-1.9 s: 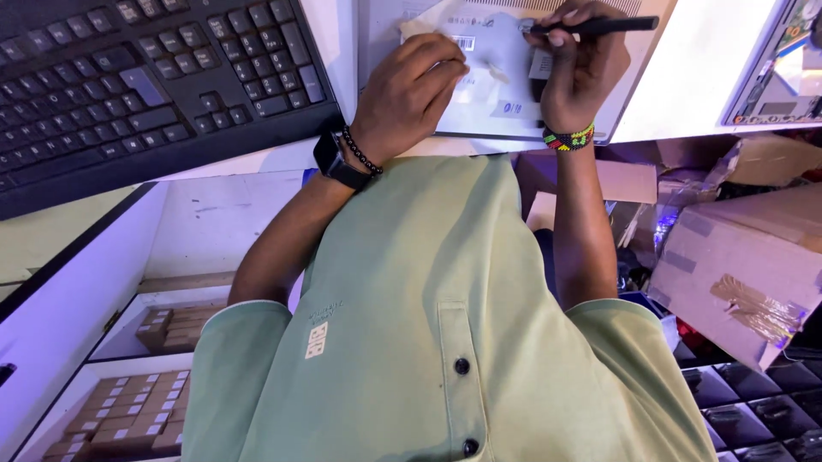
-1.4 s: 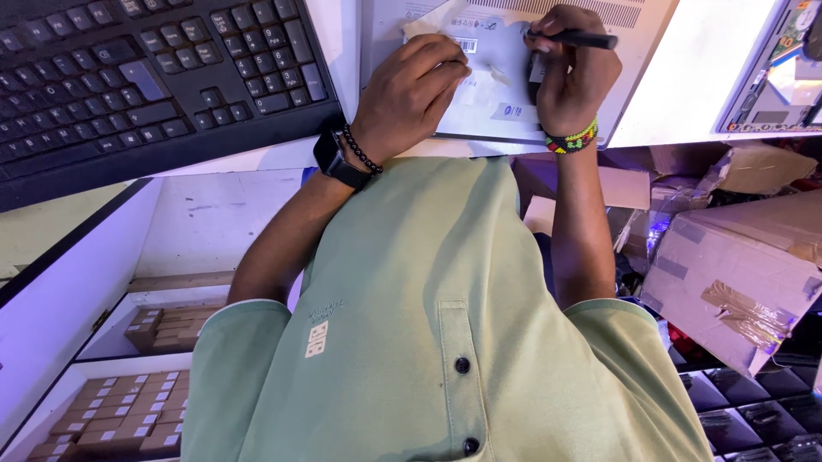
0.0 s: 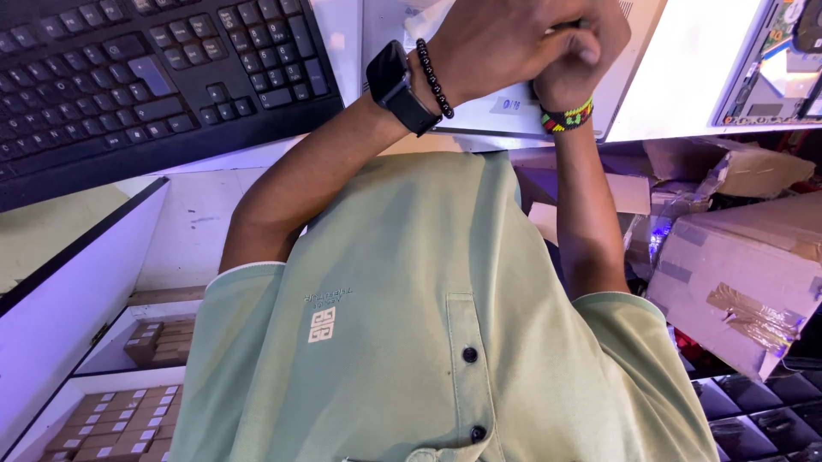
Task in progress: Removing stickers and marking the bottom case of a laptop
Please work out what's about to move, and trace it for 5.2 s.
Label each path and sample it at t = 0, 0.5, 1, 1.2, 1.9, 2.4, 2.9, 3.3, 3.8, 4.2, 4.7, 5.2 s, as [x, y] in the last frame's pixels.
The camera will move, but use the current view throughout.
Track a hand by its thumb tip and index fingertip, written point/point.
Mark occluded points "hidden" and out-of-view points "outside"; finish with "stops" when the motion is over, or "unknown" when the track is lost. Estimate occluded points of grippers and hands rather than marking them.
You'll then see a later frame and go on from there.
black pen-shaped tool: hidden [573, 16] [567, 15] [565, 14] [559, 12] [558, 11] [558, 10] [593, 17] [643, 29] stops
left hand: [589, 40]/[583, 39] [563, 49]/[610, 17] [538, 21]/[583, 27] [549, 24]/[582, 15] [538, 15]/[595, 12] [573, 21]/[572, 30] [553, 4]/[584, 16] [542, 31]/[581, 43] [454, 6]/[484, 13] [481, 8]/[486, 22] [477, 17]/[489, 30] [507, 18]/[507, 30]
right hand: [572, 17]/[564, 33] [554, 34]/[560, 20] [548, 17]/[547, 30] [549, 13]/[553, 24] [545, 18]/[553, 24] [576, 10]/[570, 37] [540, 21]/[549, 34] [544, 25]/[564, 37] [625, 19]/[606, 17] [622, 23]/[605, 19] [616, 19]/[600, 19] [616, 18]/[600, 17]

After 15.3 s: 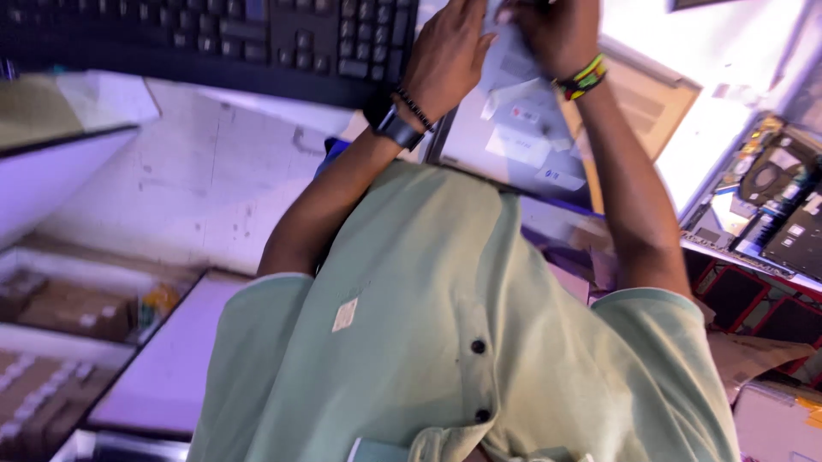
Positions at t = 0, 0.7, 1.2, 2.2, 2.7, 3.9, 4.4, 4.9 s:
silver laptop: [555, 118] [578, 121] [576, 120] [607, 125] [556, 155] [535, 169] [540, 170] [540, 161]
black pen-shaped tool: hidden [612, 201] [642, 201] [705, 157] [614, 212] [516, 156] [523, 155] [523, 148]
left hand: [493, 39]/outside [503, 8]/[498, 9] outside [494, 79]/[497, 75] [460, 115]/[474, 123] [467, 138]/[468, 128] unknown
right hand: [499, 9]/outside [609, 186]/[610, 189] [599, 199]/[640, 195] [677, 153]/[717, 152] [608, 195]/[616, 194] [492, 143]/[503, 163] [501, 142]/[508, 160] [496, 135]/[506, 152]

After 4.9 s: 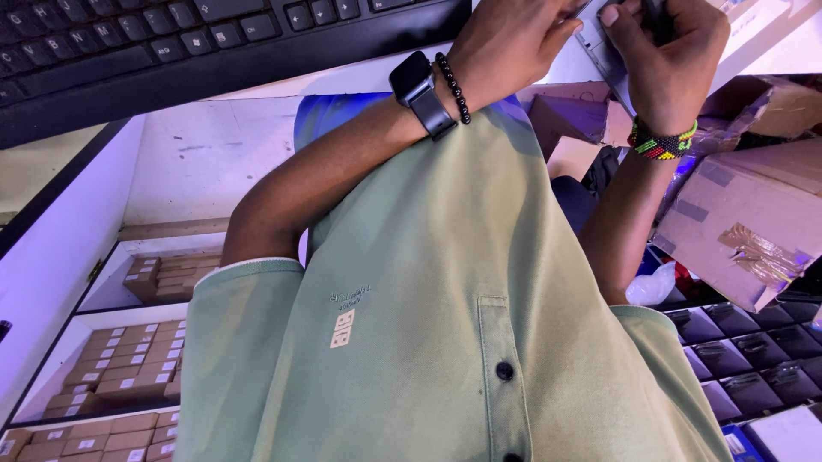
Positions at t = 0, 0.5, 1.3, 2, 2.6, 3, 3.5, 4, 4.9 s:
silver laptop: [687, 32] [681, 30] [678, 25] [684, 26] [693, 15] [702, 19] [701, 24] [687, 30] [683, 39]
black pen-shaped tool: [656, 17] [640, 17] [643, 6] [636, 16] [610, 28] [601, 34] [598, 42] [592, 28] [598, 21]
left hand: [584, 22]/[562, 26] [573, 23]/[544, 36] [572, 16]/[551, 29] [575, 9]/[553, 22] [581, 8]/[561, 19] [589, 12]/[562, 22] [583, 12]/[562, 22] [577, 13]/[555, 24] [570, 16]/[544, 31]
right hand: [607, 5]/[627, 30] [598, 17]/[614, 34] [601, 8]/[619, 26] [608, 8]/[616, 13] [605, 26]/[600, 16] [593, 18]/[596, 16] [599, 22]/[599, 21] [611, 22]/[606, 17] [605, 32]/[612, 25]

